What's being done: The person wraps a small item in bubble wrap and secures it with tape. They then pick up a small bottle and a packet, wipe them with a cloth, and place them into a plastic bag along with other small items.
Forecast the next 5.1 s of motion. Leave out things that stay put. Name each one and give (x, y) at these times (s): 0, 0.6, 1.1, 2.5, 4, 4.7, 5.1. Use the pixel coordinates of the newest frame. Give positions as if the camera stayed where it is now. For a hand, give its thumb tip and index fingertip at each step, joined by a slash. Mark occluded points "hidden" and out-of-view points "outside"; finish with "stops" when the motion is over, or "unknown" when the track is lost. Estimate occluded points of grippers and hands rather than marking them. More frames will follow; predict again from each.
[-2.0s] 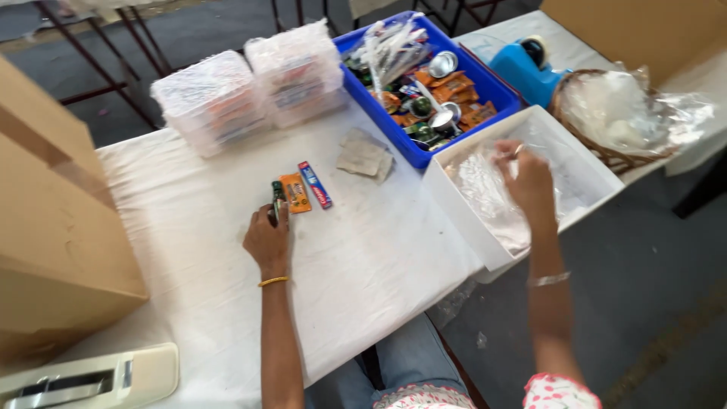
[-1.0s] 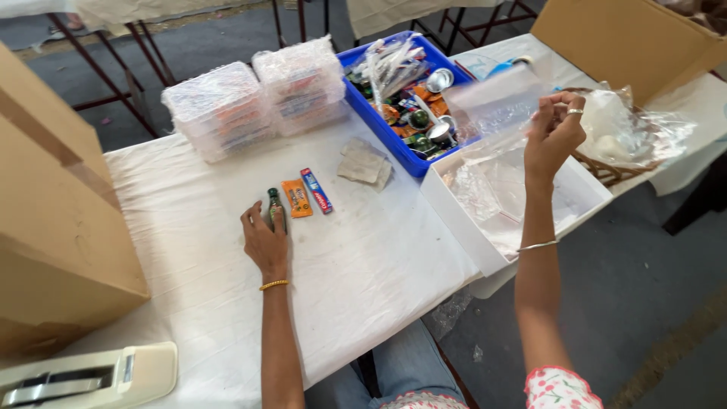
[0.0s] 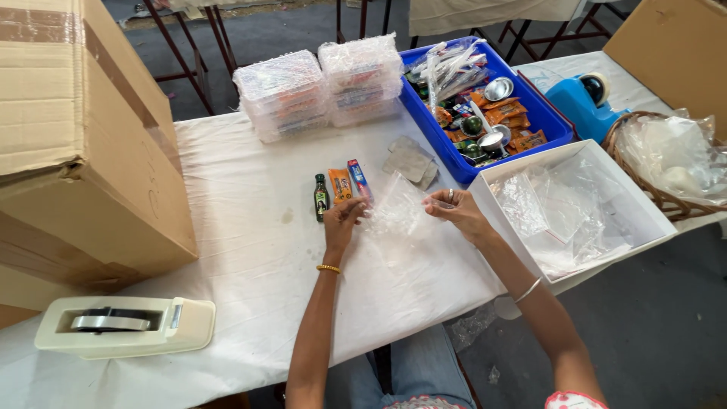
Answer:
clear plastic zip bag: (392, 214) (382, 208) (369, 204) (332, 194) (330, 166) (319, 180) (316, 181)
left hand: (361, 205)/(363, 197) (344, 197)/(346, 194) (332, 198)/(332, 192) (300, 189)/(303, 192) (323, 192)/(319, 188) (281, 191)/(287, 193) (267, 190)/(273, 205)
right hand: (427, 208)/(426, 204) (551, 247)/(549, 220) (522, 226)/(538, 183) (353, 189)/(363, 189) (355, 190)/(356, 182) (354, 190)/(352, 192) (354, 191)/(352, 194)

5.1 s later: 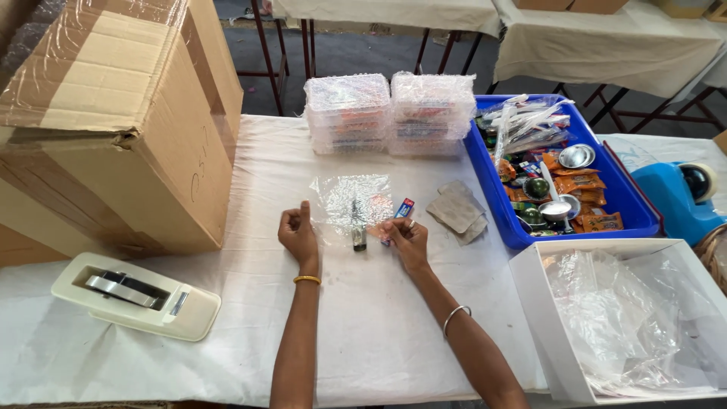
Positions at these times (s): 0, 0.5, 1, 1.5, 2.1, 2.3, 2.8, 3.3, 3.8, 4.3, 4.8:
clear plastic zip bag: (352, 204) (355, 194) (364, 219) (366, 223) (395, 221) (412, 213) (366, 220) (356, 225) (350, 214) (327, 217) (326, 209)
left hand: (304, 202)/(305, 218) (366, 230)/(357, 226) (372, 240)/(367, 242) (386, 254)/(382, 249) (399, 254)/(393, 254) (410, 262)/(403, 245) (331, 244)/(370, 210) (316, 226)/(359, 184) (296, 215)/(358, 184) (301, 202)/(323, 182) (289, 202)/(318, 186)
right hand: (387, 223)/(384, 226) (367, 241)/(383, 244) (390, 241)/(390, 245) (386, 243)/(384, 223) (407, 221)/(394, 209) (412, 230)/(412, 192) (363, 249)/(350, 232) (341, 253)/(333, 239) (328, 228)/(333, 191) (364, 249)/(362, 247) (417, 221)/(413, 201)

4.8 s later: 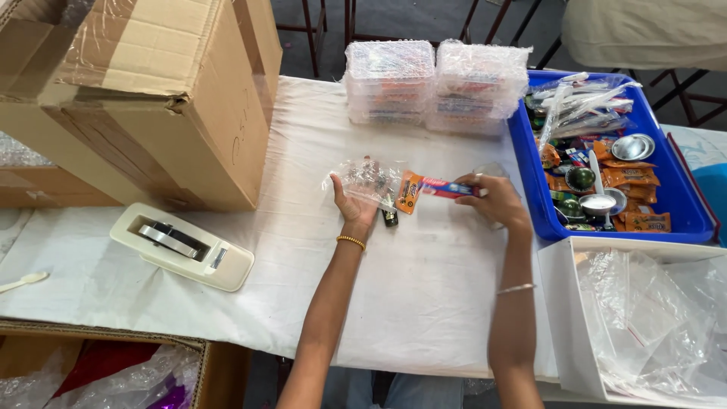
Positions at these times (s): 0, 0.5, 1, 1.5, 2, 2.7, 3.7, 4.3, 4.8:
clear plastic zip bag: (366, 184) (364, 184) (379, 159) (375, 152) (375, 154) (381, 156) (356, 158) stops
small dark green bottle: (390, 212) (390, 212) (390, 212) (390, 212) (390, 212) (390, 212) (390, 212) (424, 177) (425, 171)
small red and blue toothpaste box: (448, 189) (422, 191) (383, 177) (374, 172) (371, 171) (367, 175) (349, 180) stops
left hand: (331, 175)/(359, 160) (328, 177)/(357, 159) (336, 171)/(354, 152) (352, 168)/(360, 151) (359, 167)/(356, 158) (366, 169)/(366, 160) (348, 170)/(347, 160) (339, 168)/(338, 153) (344, 165)/(344, 150)
right hand: (457, 206)/(455, 185) (424, 199)/(430, 182) (398, 195)/(405, 182) (394, 191)/(398, 177) (394, 192)/(403, 173) (405, 193)/(399, 178) (398, 188)/(406, 179) (419, 174)/(413, 170) (437, 166)/(439, 161)

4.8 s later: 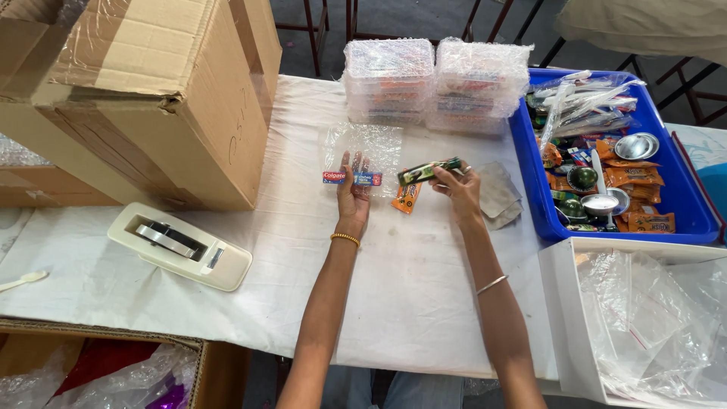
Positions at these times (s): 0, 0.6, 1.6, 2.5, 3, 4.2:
clear plastic zip bag: (361, 159) (375, 164) (386, 165) (372, 169) (363, 166) (362, 166)
small dark green bottle: (429, 172) (391, 173) (373, 172) (360, 176) stops
small red and blue toothpaste box: (352, 178) (360, 182) (369, 188) (361, 191) (355, 189) (355, 188)
left hand: (347, 166)/(347, 151) (369, 171)/(365, 155) (381, 176)/(379, 167) (360, 169)/(364, 160) (349, 168)/(350, 158) (350, 167)/(351, 157)
right hand: (441, 167)/(443, 161) (419, 173)/(413, 169) (397, 195)/(399, 185) (408, 188)/(407, 179) (394, 204)/(414, 170) (395, 205)/(416, 179)

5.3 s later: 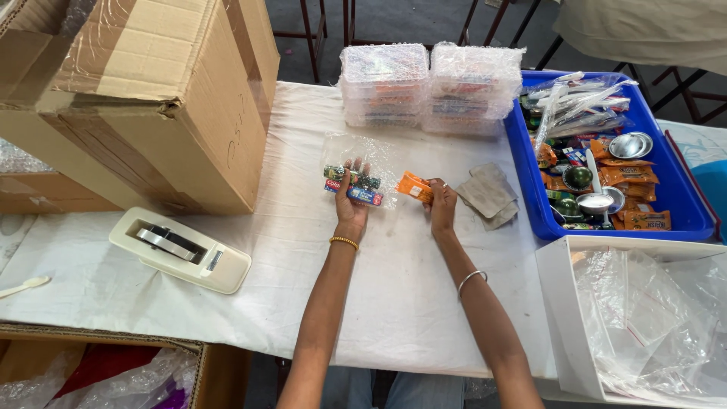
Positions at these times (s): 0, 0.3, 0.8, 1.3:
orange sachet packet: (415, 187) (410, 183) (407, 185) (399, 177)
left hand: (347, 171)/(348, 159) (350, 171)/(351, 159) (356, 171)/(353, 160) (362, 172)/(360, 160)

